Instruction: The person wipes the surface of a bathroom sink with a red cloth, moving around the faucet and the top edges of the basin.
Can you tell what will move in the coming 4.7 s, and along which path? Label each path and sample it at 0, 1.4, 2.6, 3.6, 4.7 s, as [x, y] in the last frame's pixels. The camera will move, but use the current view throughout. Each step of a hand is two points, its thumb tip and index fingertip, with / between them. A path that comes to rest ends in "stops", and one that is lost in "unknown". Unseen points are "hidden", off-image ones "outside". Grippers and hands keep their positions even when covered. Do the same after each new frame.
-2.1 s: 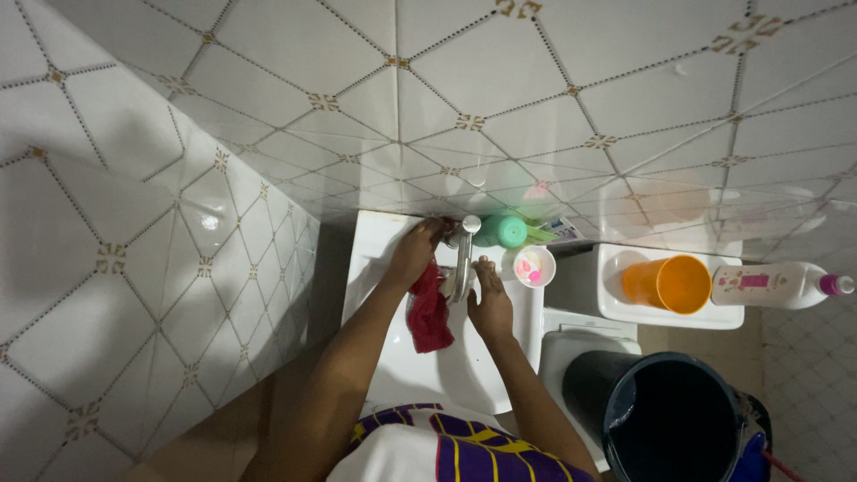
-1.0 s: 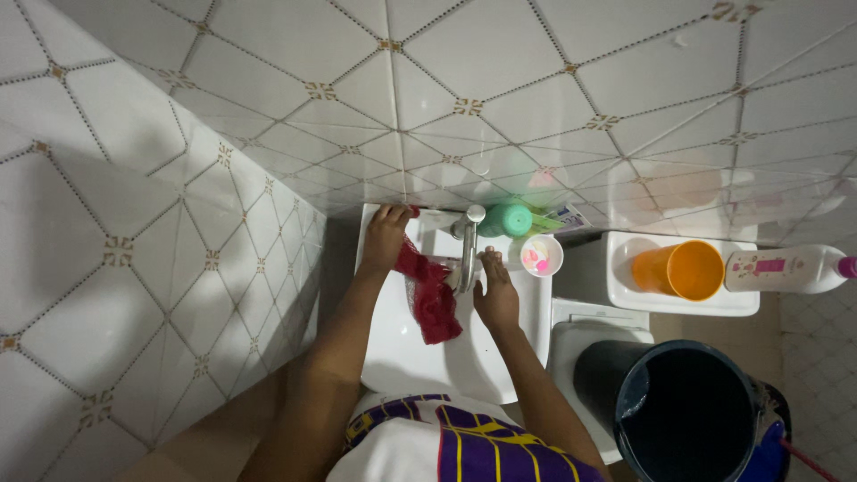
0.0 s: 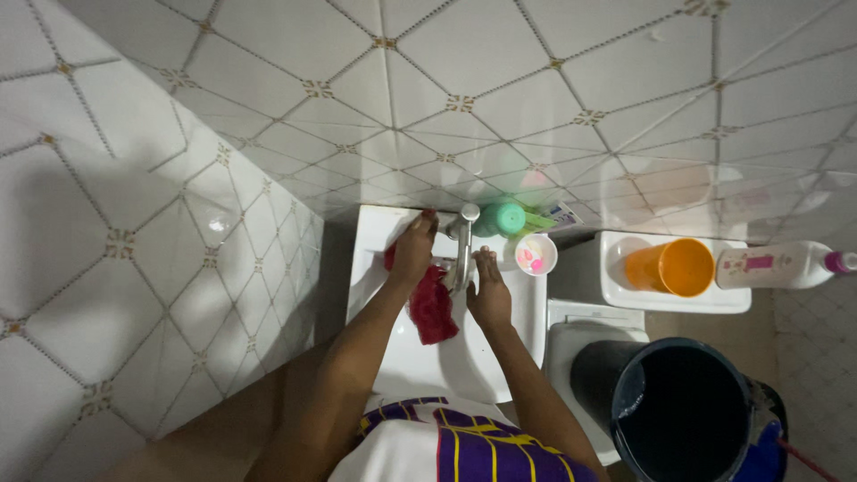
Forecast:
left hand: [433, 225]/[434, 215] [375, 229]/[386, 210] [371, 232]/[382, 206] [395, 237]/[389, 212] [398, 247]/[396, 213]

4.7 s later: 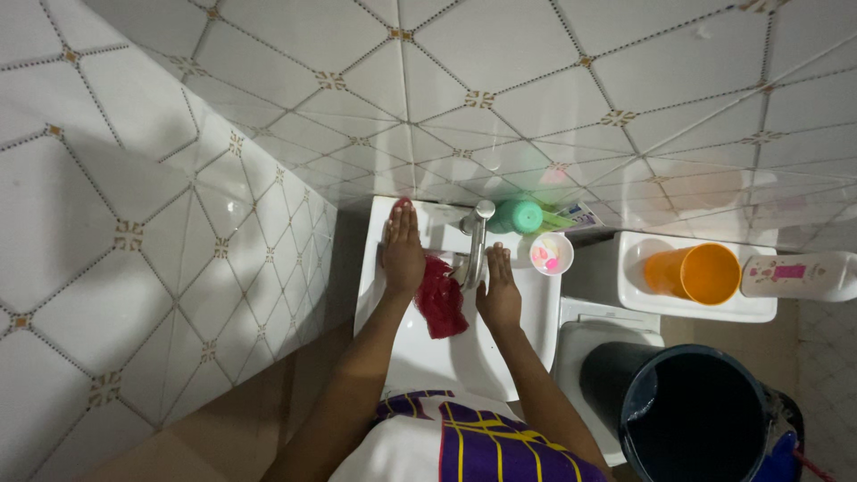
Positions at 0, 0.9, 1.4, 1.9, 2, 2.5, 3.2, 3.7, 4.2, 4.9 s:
left hand: [411, 241]/[411, 207] [404, 231]/[393, 205] [411, 252]/[417, 222] [395, 229]/[382, 201] [394, 226]/[381, 199] [405, 236]/[390, 209] [403, 226]/[383, 200] [399, 219]/[373, 199] [406, 233]/[391, 207] [411, 212]/[379, 197]
right hand: [485, 282]/[491, 247] [447, 267]/[439, 232] [448, 264]/[438, 228] [451, 262]/[436, 229] [452, 262]/[438, 229] [450, 262]/[437, 231] [449, 266]/[436, 230] stops

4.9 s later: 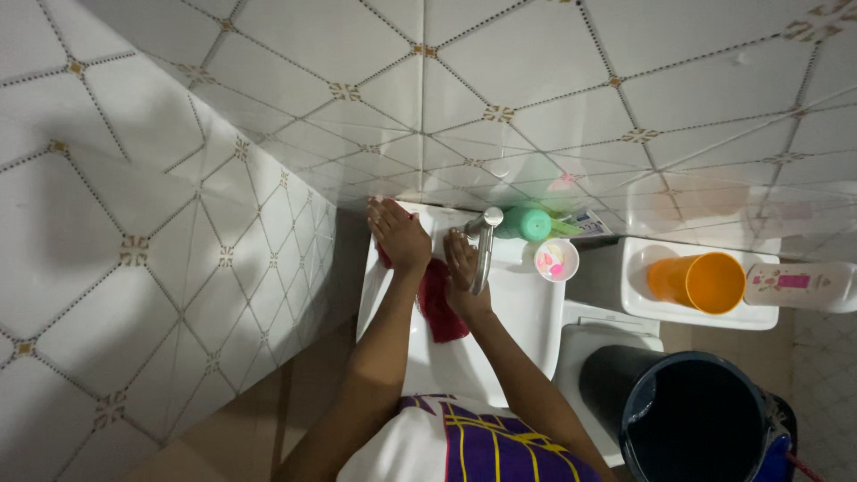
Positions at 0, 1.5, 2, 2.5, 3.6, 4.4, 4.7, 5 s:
red mesh cloth: [434, 292] [438, 290] [434, 292] [433, 287] [431, 309] [424, 288] stops
left hand: [416, 215]/[383, 199] [425, 208]/[391, 197] [402, 240]/[395, 217] [415, 250]/[405, 220] [405, 248]/[399, 220] stops
right hand: [453, 278]/[447, 237] [457, 275]/[447, 240] [456, 279]/[450, 241] [457, 279]/[450, 241] [411, 244]/[414, 212] [412, 211]/[423, 222] stops

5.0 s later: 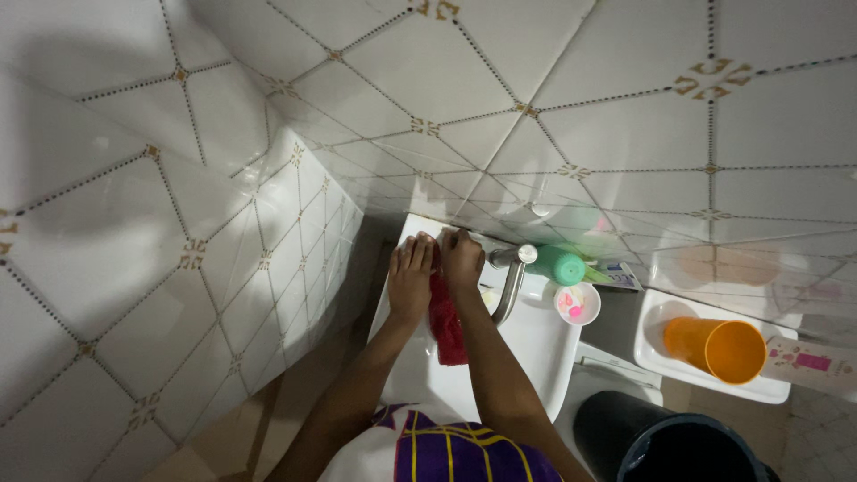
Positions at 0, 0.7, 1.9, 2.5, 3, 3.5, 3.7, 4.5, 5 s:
red mesh cloth: [443, 308] [443, 307] [440, 326] [443, 323] [443, 322] [444, 302] [444, 301] [442, 301] [437, 288]
left hand: [427, 267]/[427, 239] [432, 266]/[427, 237] [426, 264]/[429, 245] [431, 259]/[430, 232] [431, 265]/[430, 230] [433, 248]/[418, 219] [431, 253]/[419, 222] [417, 240]/[414, 211] [412, 232]/[404, 209]
right hand: [447, 230]/[453, 239] [448, 233]/[453, 240] [438, 259]/[439, 236] [438, 264]/[450, 240] [439, 251]/[443, 224] [463, 277]/[468, 251] stops

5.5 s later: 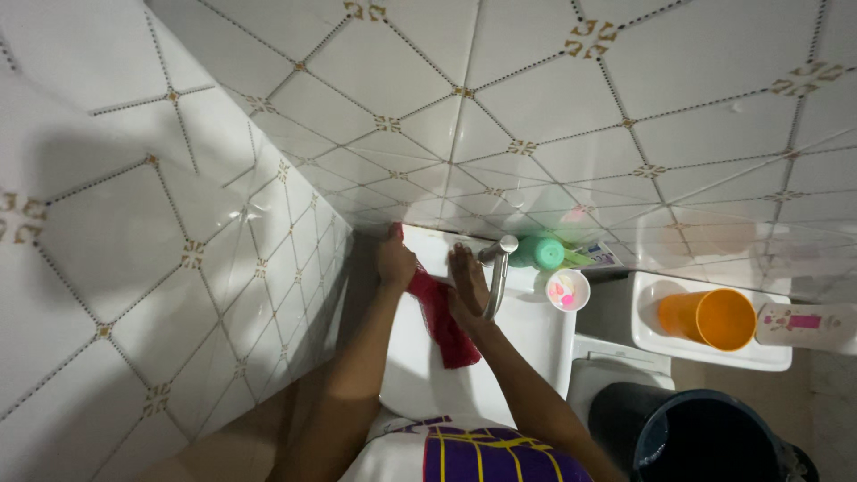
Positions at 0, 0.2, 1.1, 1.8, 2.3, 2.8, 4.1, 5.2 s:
left hand: [403, 240]/[398, 217] [403, 246]/[399, 226] [420, 260]/[419, 233] [406, 243]/[399, 230] [407, 234]/[393, 230] [398, 240]/[394, 253] [429, 265]/[416, 236] [435, 288]/[407, 253]

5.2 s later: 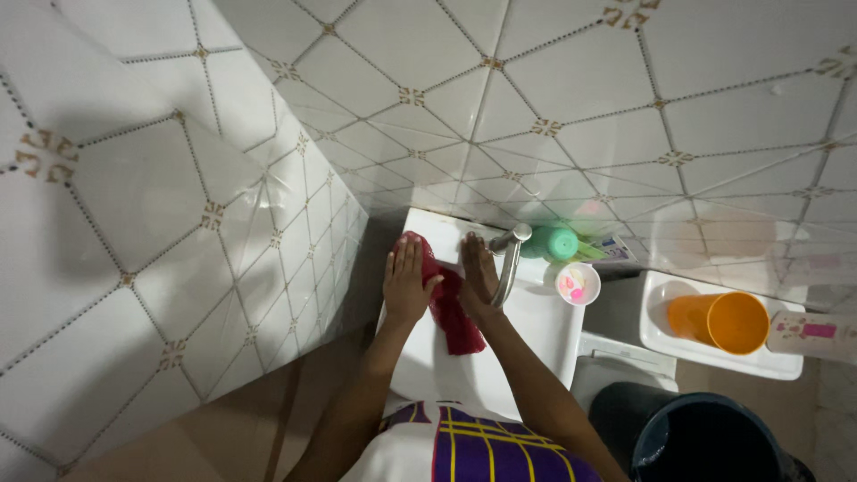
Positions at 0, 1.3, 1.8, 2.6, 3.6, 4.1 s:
red mesh cloth: [449, 299] [442, 302] [434, 306] stops
left hand: [442, 276]/[415, 240] [422, 281]/[399, 251] [400, 307]/[391, 275] [395, 318]/[383, 283] [392, 304]/[385, 270] [404, 293]/[391, 262]

